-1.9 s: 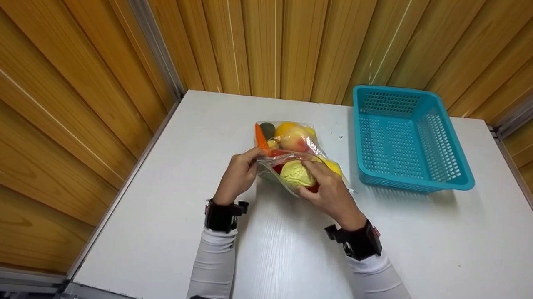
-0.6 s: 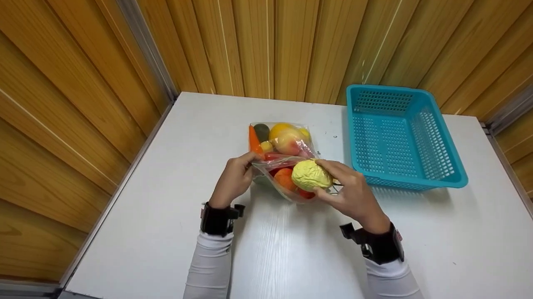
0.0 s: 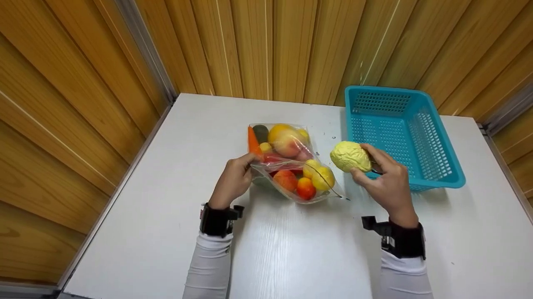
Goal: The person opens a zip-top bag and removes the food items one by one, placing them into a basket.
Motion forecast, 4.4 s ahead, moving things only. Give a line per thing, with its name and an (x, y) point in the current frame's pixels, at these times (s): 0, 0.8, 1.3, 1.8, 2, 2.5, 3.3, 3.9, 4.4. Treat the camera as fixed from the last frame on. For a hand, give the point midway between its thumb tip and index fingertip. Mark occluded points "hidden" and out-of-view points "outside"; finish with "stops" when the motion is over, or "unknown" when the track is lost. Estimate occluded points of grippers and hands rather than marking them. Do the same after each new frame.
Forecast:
pale green cabbage: (350, 157) (372, 155) (369, 158) (367, 163) (367, 163) (373, 165) stops
right hand: (362, 160) (382, 156) (380, 160) (377, 162) (377, 162) (363, 161) (308, 196) (307, 185) (323, 183)

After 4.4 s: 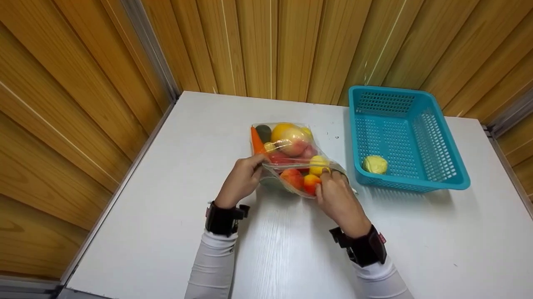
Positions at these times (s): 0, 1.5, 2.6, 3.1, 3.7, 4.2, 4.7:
yellow lemon-like fruit: hidden (313, 190) (328, 186) (364, 157) (372, 156) (370, 161) (369, 163)
right hand: (326, 183) (315, 196) (330, 188) (369, 160) (378, 157) (375, 162) (377, 165)

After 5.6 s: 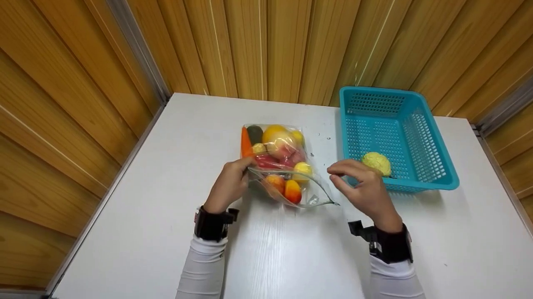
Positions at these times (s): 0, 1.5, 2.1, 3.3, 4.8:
red and yellow mango: (292, 191) (290, 190) (288, 190) (317, 182) (364, 149)
right hand: (334, 177) (293, 198) (292, 193) (326, 186) (372, 150)

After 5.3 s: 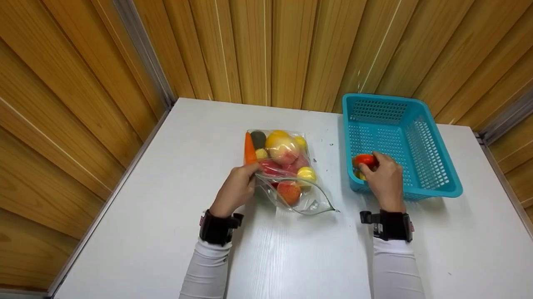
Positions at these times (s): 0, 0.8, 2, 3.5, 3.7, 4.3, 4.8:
red and yellow peach: (288, 192) (288, 192) (288, 192) (288, 195) (290, 194) (298, 192) (327, 178)
right hand: (372, 161) (360, 158) (294, 193) (290, 196) (293, 196) (299, 193) (332, 178)

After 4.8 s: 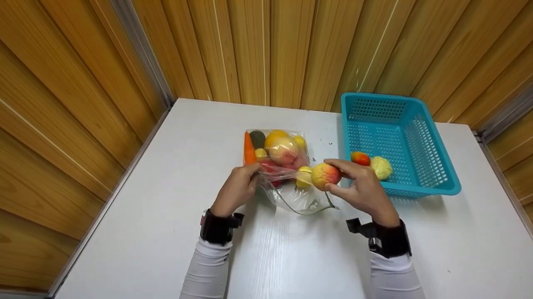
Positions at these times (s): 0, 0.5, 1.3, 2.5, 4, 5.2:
red and yellow peach: (326, 176) (371, 164) (392, 170) (387, 176) stops
right hand: (331, 176) (377, 162) (400, 168) (395, 170) (298, 194) (306, 194)

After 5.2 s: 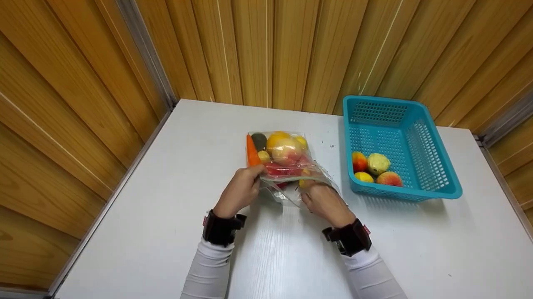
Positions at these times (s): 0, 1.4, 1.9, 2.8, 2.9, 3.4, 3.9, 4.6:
yellow lemon: (306, 179) (299, 194) (304, 195) (328, 179) (333, 175) (364, 162) (402, 165) (411, 177)
right hand: (307, 196) (302, 198) (306, 200) (333, 181) (338, 178) (369, 164) (409, 166) (416, 176)

